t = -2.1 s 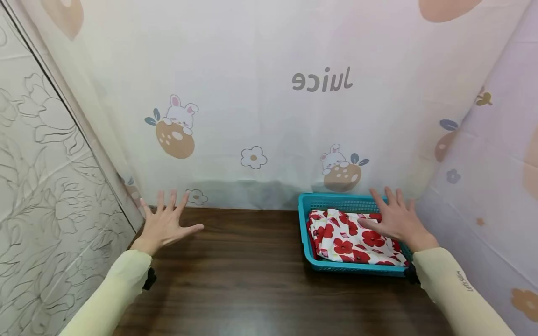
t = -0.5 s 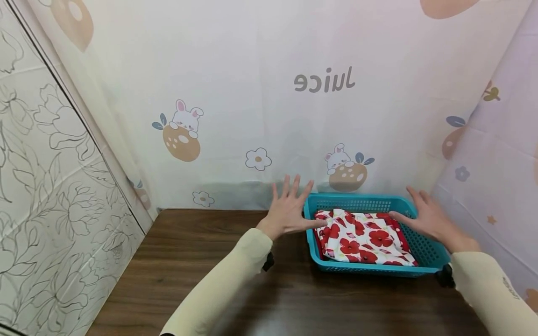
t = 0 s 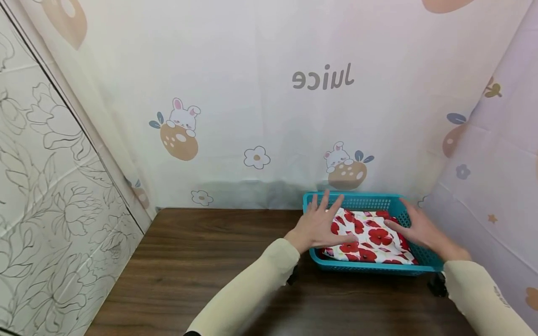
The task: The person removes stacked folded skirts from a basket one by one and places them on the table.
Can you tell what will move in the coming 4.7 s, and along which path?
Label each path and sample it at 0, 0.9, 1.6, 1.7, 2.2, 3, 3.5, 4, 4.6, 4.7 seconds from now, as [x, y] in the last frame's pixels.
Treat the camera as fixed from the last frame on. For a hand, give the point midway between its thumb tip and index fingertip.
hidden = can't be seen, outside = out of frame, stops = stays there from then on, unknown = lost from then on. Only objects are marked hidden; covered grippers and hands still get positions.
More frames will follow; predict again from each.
white skirt with red flowers: [365, 236] [365, 236] [364, 236] [364, 236] [363, 236] [363, 235] [362, 222] [347, 209] [291, 208] [281, 210]
left hand: [358, 217] [353, 228] [358, 241] [359, 240] [355, 235] [355, 232] [352, 217] [334, 201] [279, 202] [270, 204]
right hand: [403, 211] [397, 226] [392, 235] [391, 237] [387, 239] [387, 236] [388, 221] [373, 205] [319, 201] [309, 202]

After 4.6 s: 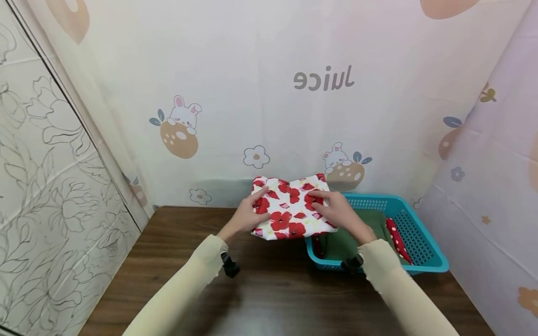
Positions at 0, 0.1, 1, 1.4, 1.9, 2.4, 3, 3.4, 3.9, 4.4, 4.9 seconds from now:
white skirt with red flowers: [291, 207] [281, 209] [225, 224] [213, 227] [206, 229] [202, 231] stops
left hand: [279, 201] [270, 203] [215, 218] [202, 221] [195, 224] [190, 226] [183, 225] [188, 226] [203, 217] [232, 205] [276, 196]
right hand: [318, 201] [308, 202] [250, 218] [237, 223] [229, 229] [227, 232] [229, 231] [227, 237] [238, 222] [271, 197] [324, 190]

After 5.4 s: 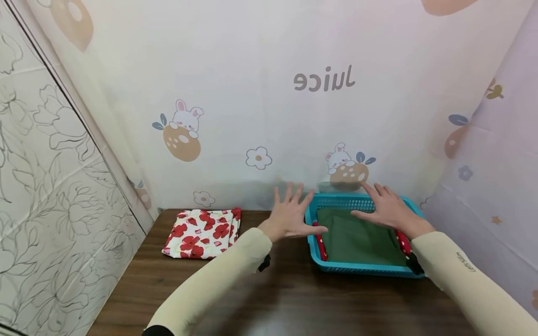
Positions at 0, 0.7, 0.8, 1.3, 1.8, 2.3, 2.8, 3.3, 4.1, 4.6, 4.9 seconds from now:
dark green skirt: [359, 237] [359, 237] [359, 237] [359, 237] [359, 237] [359, 237] [361, 236] [362, 237] [363, 237] [365, 234] [363, 227]
left hand: [329, 208] [365, 217] [366, 218] [357, 221] [353, 226] [353, 230] [360, 242] [361, 244] [362, 239] [362, 231] [358, 223]
right hand: [367, 198] [392, 208] [393, 212] [396, 222] [395, 231] [390, 236] [384, 242] [382, 243] [385, 240] [385, 232] [385, 224]

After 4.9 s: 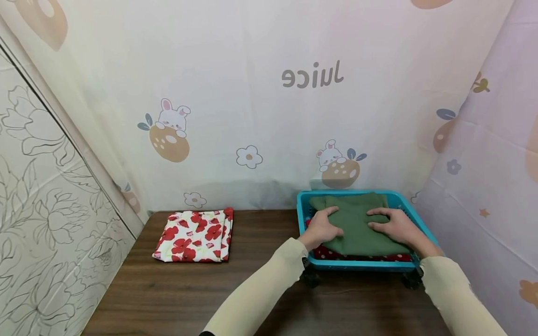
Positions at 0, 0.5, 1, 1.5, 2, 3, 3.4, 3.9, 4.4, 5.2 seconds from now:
dark green skirt: [355, 224] [343, 215] [317, 211] [279, 214] [257, 228] [262, 233] [261, 235] [258, 238] stops
left hand: [350, 220] [336, 213] [307, 207] [270, 207] [249, 222] [259, 224] [256, 227] [255, 229] [251, 217] [294, 203]
right hand: [376, 220] [364, 209] [338, 202] [302, 204] [277, 219] [286, 227] [285, 229] [284, 231] [269, 226] [323, 204]

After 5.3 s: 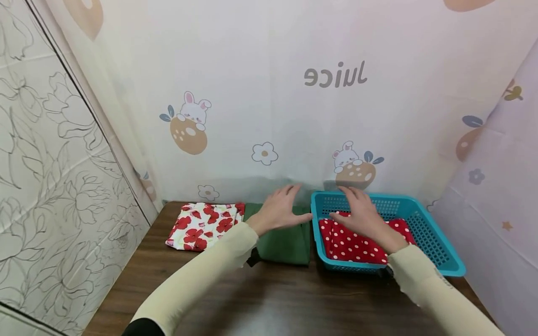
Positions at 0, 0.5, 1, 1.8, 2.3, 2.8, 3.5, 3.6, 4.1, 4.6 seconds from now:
left hand: [316, 200] [350, 206] [366, 210] [365, 225] [360, 233] [356, 230] [366, 241] [367, 241] [364, 240] [367, 230]
right hand: [344, 203] [374, 205] [394, 211] [405, 225] [402, 238] [401, 239] [398, 241] [397, 240] [396, 242] [403, 234]

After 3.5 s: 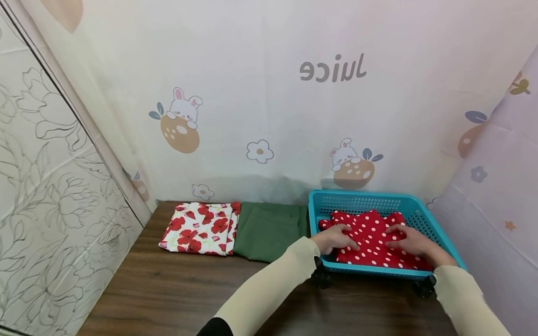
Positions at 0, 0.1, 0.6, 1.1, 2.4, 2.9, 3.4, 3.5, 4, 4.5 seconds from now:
red polka dot skirt: [372, 241] [372, 241] [372, 242] [375, 235] [327, 236] [298, 245] [279, 260] [277, 263] [268, 283] [260, 299]
left hand: [365, 242] [365, 242] [363, 241] [366, 231] [306, 229] [281, 240] [263, 253] [262, 256] [251, 272] [249, 286]
right hand: [397, 241] [397, 240] [395, 242] [402, 234] [355, 229] [331, 238] [313, 250] [311, 253] [299, 272] [292, 287]

